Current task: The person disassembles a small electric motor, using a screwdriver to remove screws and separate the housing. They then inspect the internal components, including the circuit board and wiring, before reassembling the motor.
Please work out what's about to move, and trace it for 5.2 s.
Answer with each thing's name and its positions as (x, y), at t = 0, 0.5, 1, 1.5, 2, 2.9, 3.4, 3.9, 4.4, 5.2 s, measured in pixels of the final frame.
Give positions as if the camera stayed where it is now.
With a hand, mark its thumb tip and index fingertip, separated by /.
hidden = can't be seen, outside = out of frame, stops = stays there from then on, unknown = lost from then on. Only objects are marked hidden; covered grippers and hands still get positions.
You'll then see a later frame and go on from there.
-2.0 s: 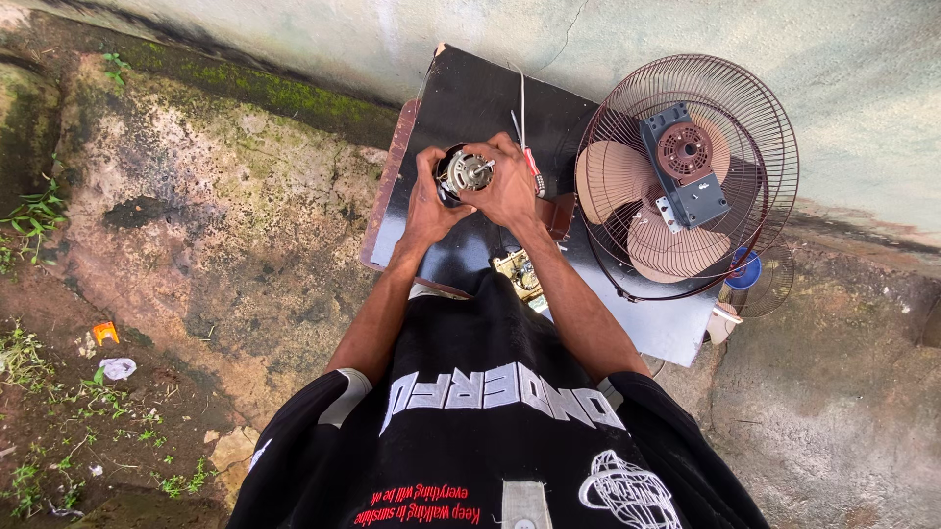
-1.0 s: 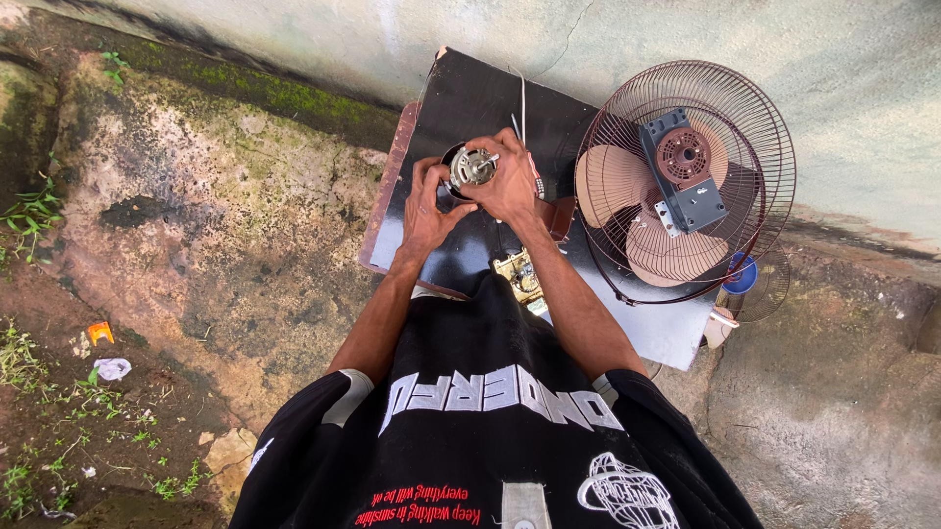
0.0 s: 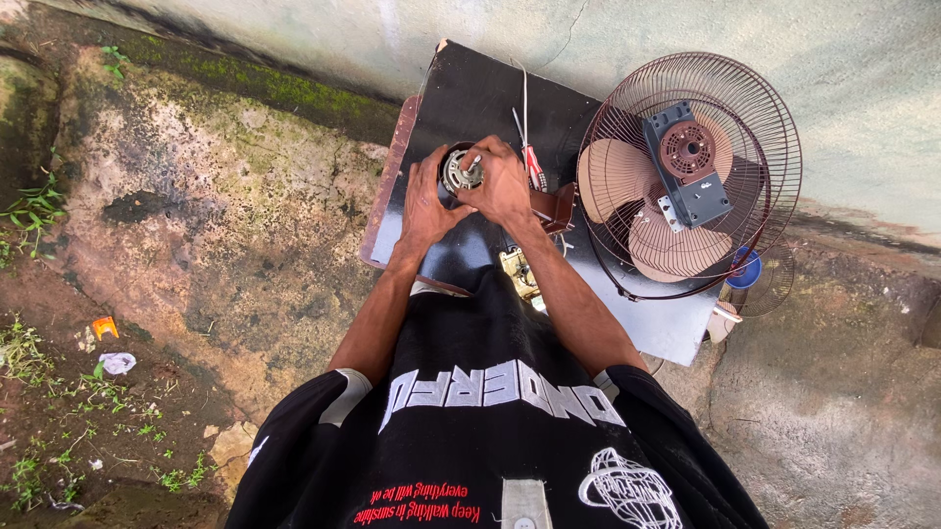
brown motor housing with bracket arm: (448, 175) (448, 174) (448, 175) (456, 177) (462, 166) (464, 172) (464, 171) (465, 171) (468, 171) (455, 170)
left hand: (476, 210)/(444, 147) (475, 212)/(448, 148) (484, 209)/(446, 144) (480, 189)/(467, 145) (475, 182)/(469, 167) (461, 176)/(449, 152) (464, 179)/(446, 149) (469, 182)/(449, 152) stops
right hand: (463, 189)/(469, 170) (461, 193)/(464, 175) (460, 174)/(463, 167) (466, 171)/(466, 165) (465, 184)/(462, 169) (490, 197)/(494, 177) (490, 196)/(495, 176) (492, 198)/(496, 176) (487, 194)/(494, 151) (458, 165)/(455, 155)

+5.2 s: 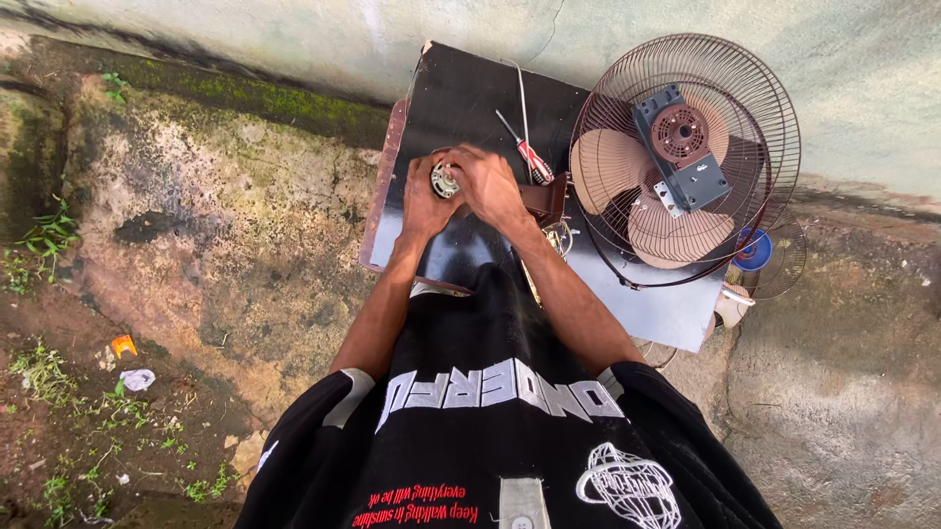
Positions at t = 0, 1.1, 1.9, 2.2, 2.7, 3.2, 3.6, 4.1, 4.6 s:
brown motor housing with bracket arm: (448, 176) (455, 186) (467, 178) (464, 179) (463, 178) (466, 178) (447, 190) (450, 193) (451, 197)
round brown perforated motor cover: (679, 132) (679, 132) (679, 132) (666, 133) (670, 129) (552, 130) (450, 175) (440, 180) (435, 185)
right hand: (450, 172)/(447, 162) (453, 169)/(454, 159) (533, 137)/(540, 127) (656, 138)/(680, 120) (659, 143)/(681, 129) (552, 143)/(568, 125) (466, 189)/(472, 166) (457, 191)/(461, 168) (454, 193)/(461, 173)

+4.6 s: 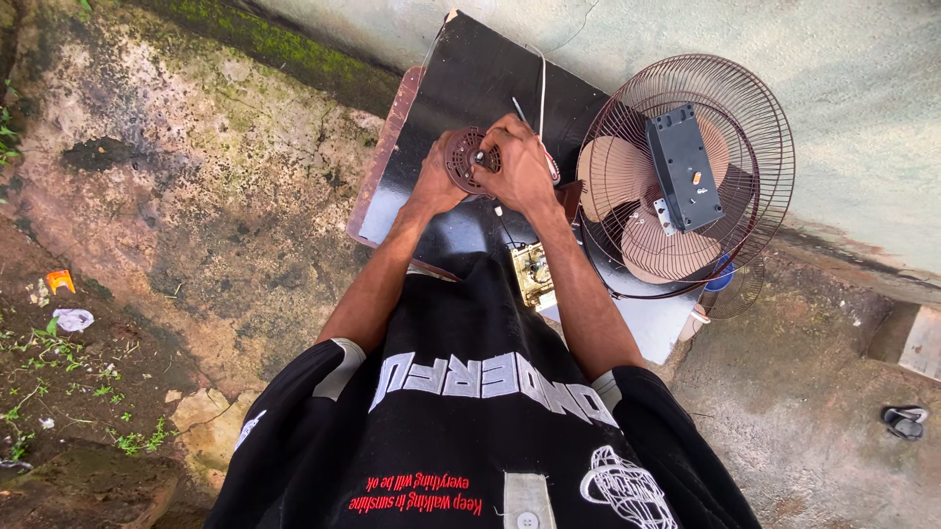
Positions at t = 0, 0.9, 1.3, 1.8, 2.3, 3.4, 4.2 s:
left hand: (490, 185)/(476, 136) (463, 171)/(460, 131) (487, 205)/(463, 121) (490, 202)/(462, 120) (496, 196)/(465, 118) (502, 191)/(462, 123) (503, 193)/(457, 120)
right hand: (479, 170)/(490, 151) (477, 168)/(485, 144) (476, 160)/(481, 153) (482, 154)/(486, 148) stops

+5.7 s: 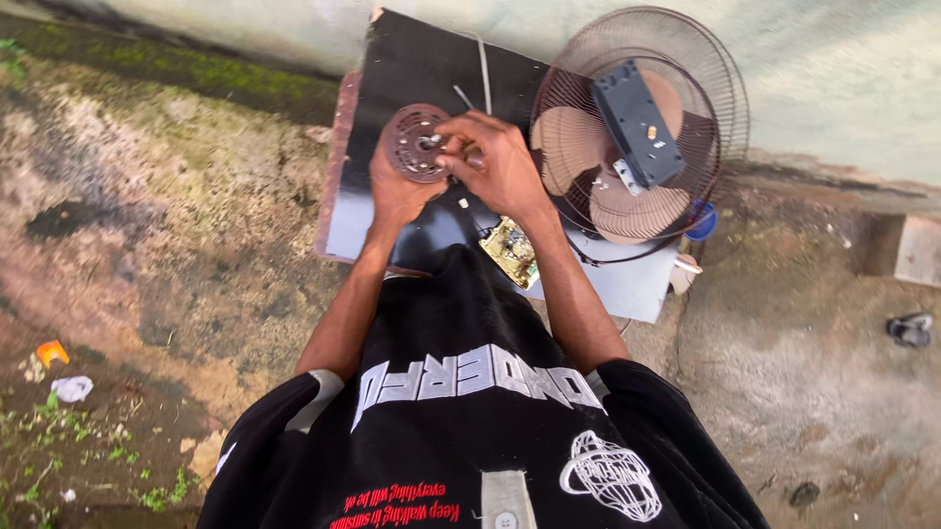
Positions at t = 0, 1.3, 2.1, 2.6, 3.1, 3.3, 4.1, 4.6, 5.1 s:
brown motor housing with bracket arm: (422, 159) (450, 161) (450, 165) (439, 169) (435, 176) (436, 173) (432, 174) (433, 175) (442, 172)
round brown perforated motor cover: (421, 143) (430, 158) (430, 164) (425, 165) stops
screwdriver with red and white handle: (468, 103) (492, 128) (507, 43) (441, 128) (424, 144) (427, 138) (422, 139) (421, 145) (449, 113)
left hand: (451, 178)/(419, 119) (450, 184)/(420, 140) (453, 190)/(418, 144) stops
right hand: (444, 158)/(441, 132) (506, 142)/(504, 123) (521, 49)/(523, 48) (439, 193)/(451, 116) (433, 211)/(431, 131) (431, 204)/(432, 126) (429, 207)/(432, 125) (425, 216)/(429, 128) (464, 153)/(473, 114)

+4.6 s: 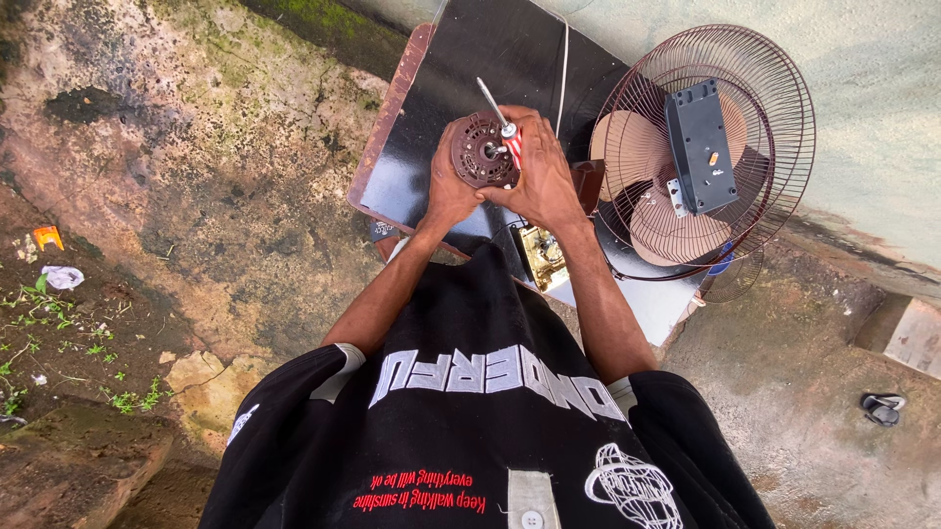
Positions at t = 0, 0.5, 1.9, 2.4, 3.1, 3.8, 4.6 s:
screwdriver with red and white handle: (509, 132) (557, 108) (507, 144) stops
right hand: (476, 201)/(505, 110) (539, 148)/(561, 109) (524, 156)/(526, 130) (524, 161)/(520, 131) (516, 169)/(511, 140) stops

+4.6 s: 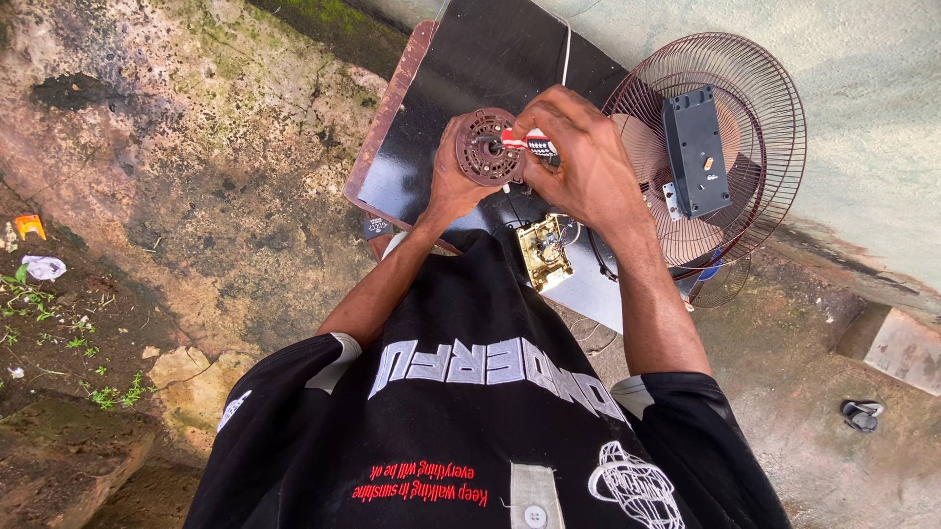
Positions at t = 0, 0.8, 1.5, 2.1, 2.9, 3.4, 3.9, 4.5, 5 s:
right hand: (521, 160)/(520, 131) (526, 158)/(528, 131) (533, 175)/(520, 166) (533, 167)/(531, 141) (508, 135)/(521, 107) (505, 131)/(524, 65) (495, 127)/(530, 67) (507, 131)/(528, 87) (504, 139)/(532, 74)

